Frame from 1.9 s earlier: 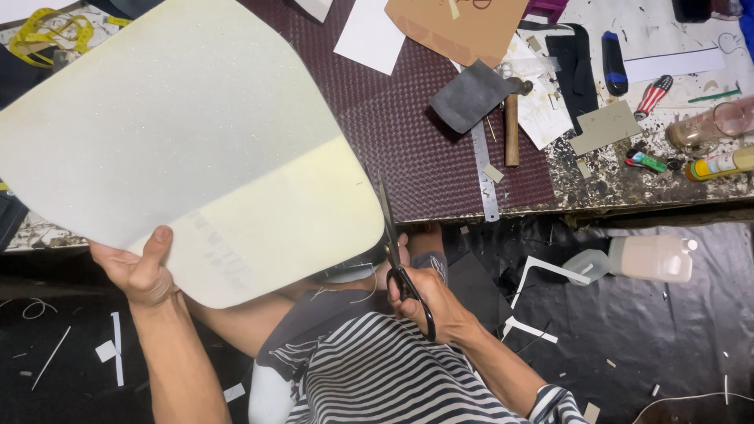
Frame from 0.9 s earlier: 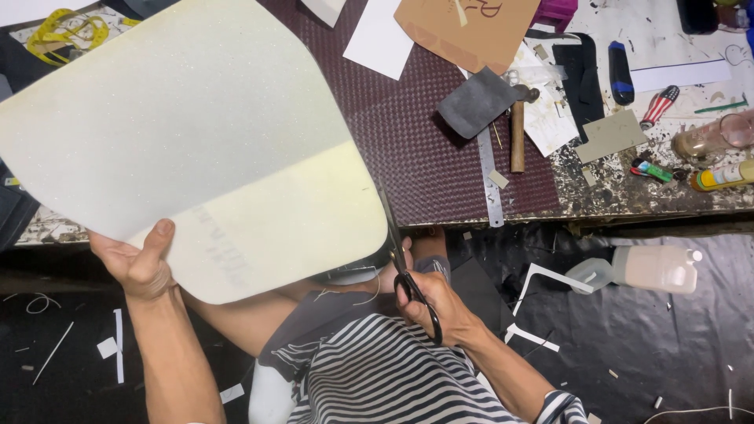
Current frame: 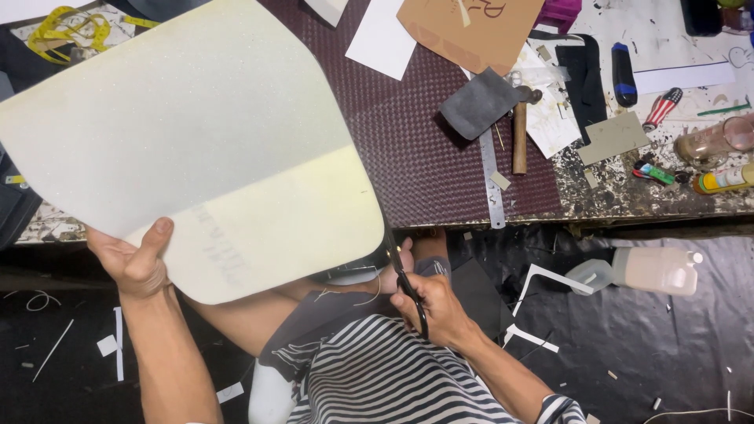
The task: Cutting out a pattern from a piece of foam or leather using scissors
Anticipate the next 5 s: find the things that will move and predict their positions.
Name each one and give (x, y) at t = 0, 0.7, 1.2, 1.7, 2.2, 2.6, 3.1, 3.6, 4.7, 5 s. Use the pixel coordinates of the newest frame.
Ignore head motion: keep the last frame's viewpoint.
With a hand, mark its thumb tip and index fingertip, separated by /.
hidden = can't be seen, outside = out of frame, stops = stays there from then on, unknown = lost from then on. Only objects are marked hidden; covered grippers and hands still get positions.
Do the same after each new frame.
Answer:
cream foam panel with dark gray backing: (198, 146) (198, 158) (235, 165) (269, 164) stops
large black-handled scissors: (394, 253) (435, 223) (465, 156) (407, 217) (412, 243) (408, 247) (409, 257) stops
left hand: (163, 223)/(107, 172) (164, 228)/(112, 180) (200, 226)/(159, 179) (322, 215)/(301, 181) (297, 225)/(306, 254) (341, 246)/(347, 237) (300, 224)/(309, 247) (351, 238)/(352, 244) (323, 245)/(330, 253) (328, 265)/(330, 270)
right hand: (392, 299)/(406, 313) (410, 266)/(414, 275) (414, 197)/(427, 204) (418, 244)/(436, 225) (438, 266)/(443, 243) (439, 271)/(442, 246) (440, 277)/(439, 251) (440, 281)/(435, 252) (440, 282)/(435, 254) (437, 276)/(440, 253)

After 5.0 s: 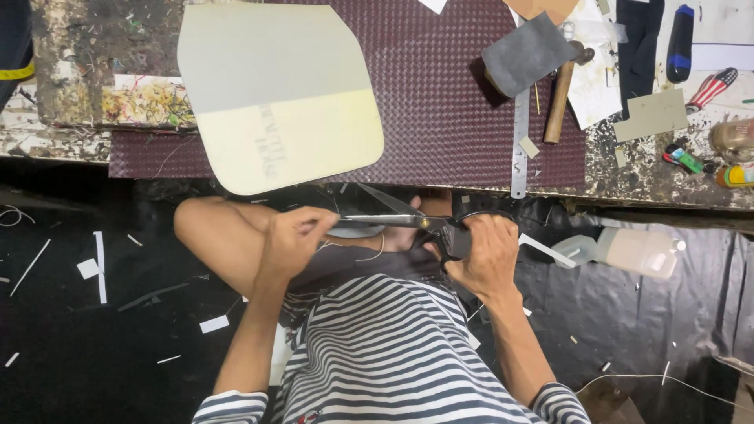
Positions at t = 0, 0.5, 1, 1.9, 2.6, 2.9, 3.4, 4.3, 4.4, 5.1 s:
cream foam panel with dark gray backing: (280, 94) (280, 94) (287, 138) (219, 115) (120, 53) (122, 51) (123, 55) (96, 60) (93, 60) (145, 80)
large black-handled scissors: (422, 220) (456, 207) (406, 148) (432, 170) (382, 205) (382, 200) (384, 202) (387, 196) (389, 199) (388, 183)
left hand: (334, 220)/(336, 226) (318, 191)/(314, 192) (268, 217)/(283, 223) (291, 214)/(249, 197) (258, 193)/(198, 169) (262, 195)/(201, 169) (267, 197)/(199, 169) (247, 197)/(173, 170) (246, 199)/(171, 162) (270, 202)/(204, 171)
right hand: (451, 244)/(461, 222) (432, 227)/(441, 228) (377, 176)/(387, 185) (400, 213)/(403, 212) (378, 266)/(369, 245) (376, 260)/(369, 243) (372, 250)/(374, 248) (388, 240)/(369, 238) (391, 244)/(371, 244) (377, 223)/(365, 221)

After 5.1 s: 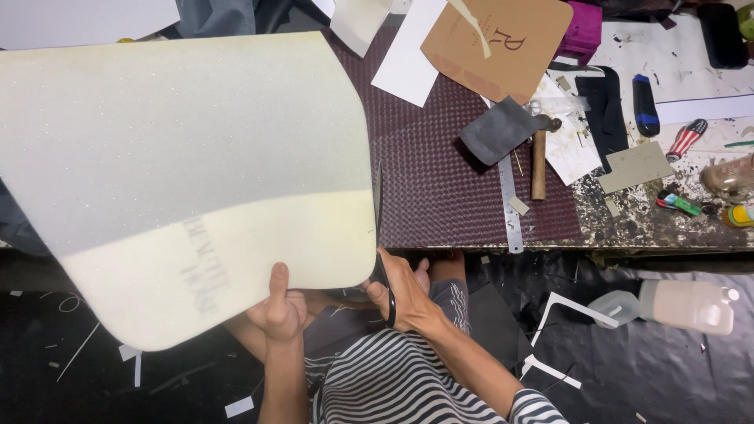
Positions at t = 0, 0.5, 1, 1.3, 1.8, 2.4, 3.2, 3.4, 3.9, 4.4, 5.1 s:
cream foam panel with dark gray backing: (200, 183) (200, 183) (200, 181) (159, 184) (176, 190) (197, 193) (187, 189) (180, 185) (180, 184) (183, 189) (213, 211)
large black-handled scissors: (378, 245) (378, 246) (373, 248) (396, 233) (361, 260) (373, 222) (372, 219) (374, 219) (371, 223) (409, 199) (450, 136)
left hand: (286, 270)/(235, 246) (286, 268)/(236, 244) (277, 269)/(229, 243) (248, 272)/(199, 239) (265, 277)/(213, 245) (277, 280)/(231, 246) (264, 278)/(214, 241) (254, 276)/(208, 238) (246, 278)/(200, 239) (245, 284)/(199, 245) (252, 299)/(203, 256)
right hand: (368, 278)/(363, 280) (366, 273)/(371, 293) (365, 274)/(368, 289) (400, 260)/(370, 266) (366, 292)/(354, 294) (370, 271)/(367, 274) (368, 268)/(373, 284) (368, 268)/(375, 286) (369, 279)/(371, 286) (415, 245)/(367, 244) (385, 180)/(398, 182)

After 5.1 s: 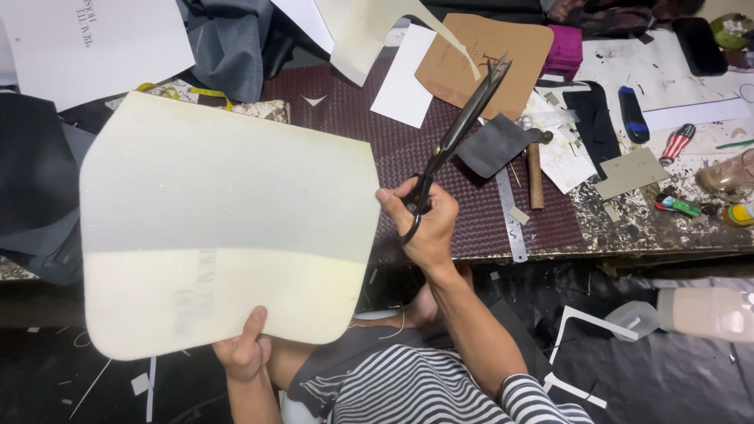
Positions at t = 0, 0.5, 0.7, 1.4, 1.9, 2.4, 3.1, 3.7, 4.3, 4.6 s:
cream foam panel with dark gray backing: (226, 226) (205, 228) (203, 231) (203, 224) (334, 188) (334, 188) (334, 188) (334, 188) (335, 201) (315, 217)
large black-handled scissors: (439, 153) (435, 163) (428, 163) (424, 192) (421, 233) (410, 267) (408, 276) (471, 226) (458, 205) (458, 205)
left hand: (261, 318)/(216, 278) (252, 319)/(205, 280) (255, 317)/(205, 283) (263, 306)/(222, 276) (336, 246)/(360, 242) (331, 245)/(339, 254) (377, 286)/(375, 272) (314, 274)/(317, 278) (313, 265)/(299, 252) (273, 269)/(246, 248)
right hand: (382, 196)/(395, 198) (378, 219)/(395, 210) (372, 215)/(385, 212) (399, 238)/(400, 234) (423, 258)/(453, 238) (451, 296)/(448, 261) (458, 305)/(447, 269) (465, 258)/(482, 262) (434, 234)/(422, 227) (421, 256)/(415, 231)

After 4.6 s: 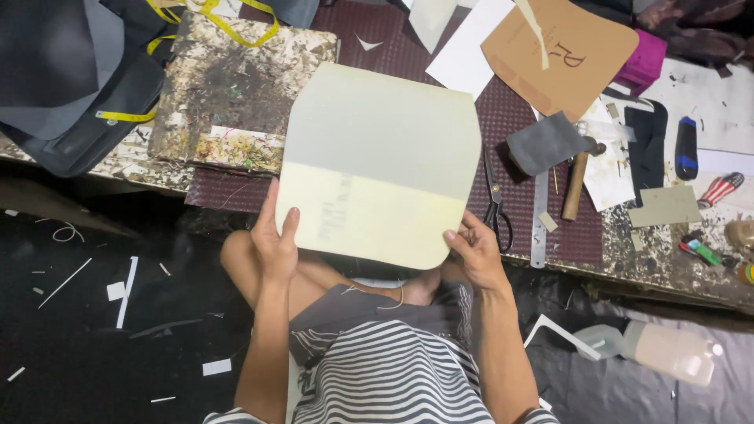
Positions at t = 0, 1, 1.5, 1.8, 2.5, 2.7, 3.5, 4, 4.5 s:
cream foam panel with dark gray backing: (379, 167) (384, 219) (392, 228) (403, 232) (387, 241) (382, 257) (345, 280) (417, 277) (435, 282)
left hand: (295, 210)/(269, 182) (273, 205)/(293, 186) (330, 236)/(320, 206) (331, 244)/(329, 224) (322, 225)/(300, 182) (329, 230)/(306, 185) (313, 225)/(302, 198) (363, 214)/(367, 179) (364, 218)/(366, 186)
right hand: (448, 231)/(447, 204) (479, 241)/(466, 243) (455, 230)/(457, 223) (468, 238)/(471, 224) (472, 228)/(479, 204) (474, 231)/(492, 199) (457, 219)/(464, 185) (489, 243)/(505, 212) (475, 248)/(486, 218)

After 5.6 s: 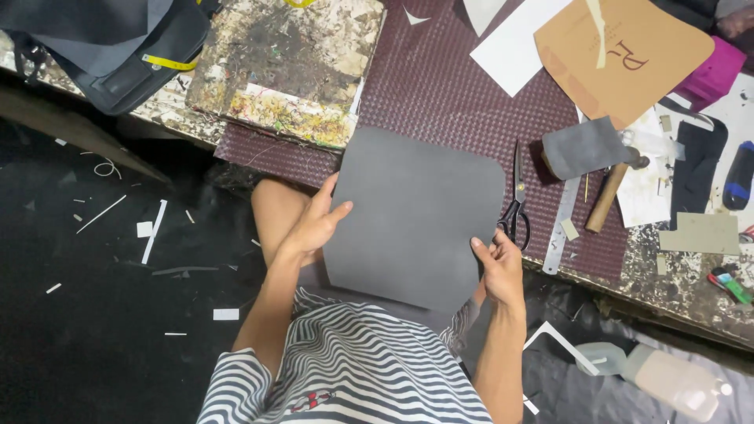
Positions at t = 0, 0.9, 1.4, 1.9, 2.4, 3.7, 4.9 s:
cream foam panel with dark gray backing: (412, 218) (435, 174) (428, 185) (415, 212) (391, 120) (392, 144) (480, 151)
black leather piece: (73, 12) (73, 12) (73, 12) (73, 12) (73, 12) outside (163, 81)
left hand: (357, 206)/(348, 172) (359, 202)/(362, 175) (359, 217)/(356, 191) (356, 221)/(354, 190) (320, 151)/(304, 136) (82, 22)/(81, 19) (153, 94)/(111, 38)
right hand: (476, 241)/(479, 232) (481, 226)/(493, 217) (492, 227)/(501, 216) (477, 237)/(482, 231) (488, 179)/(474, 172) (447, 191)/(447, 173) (527, 170)/(535, 146)

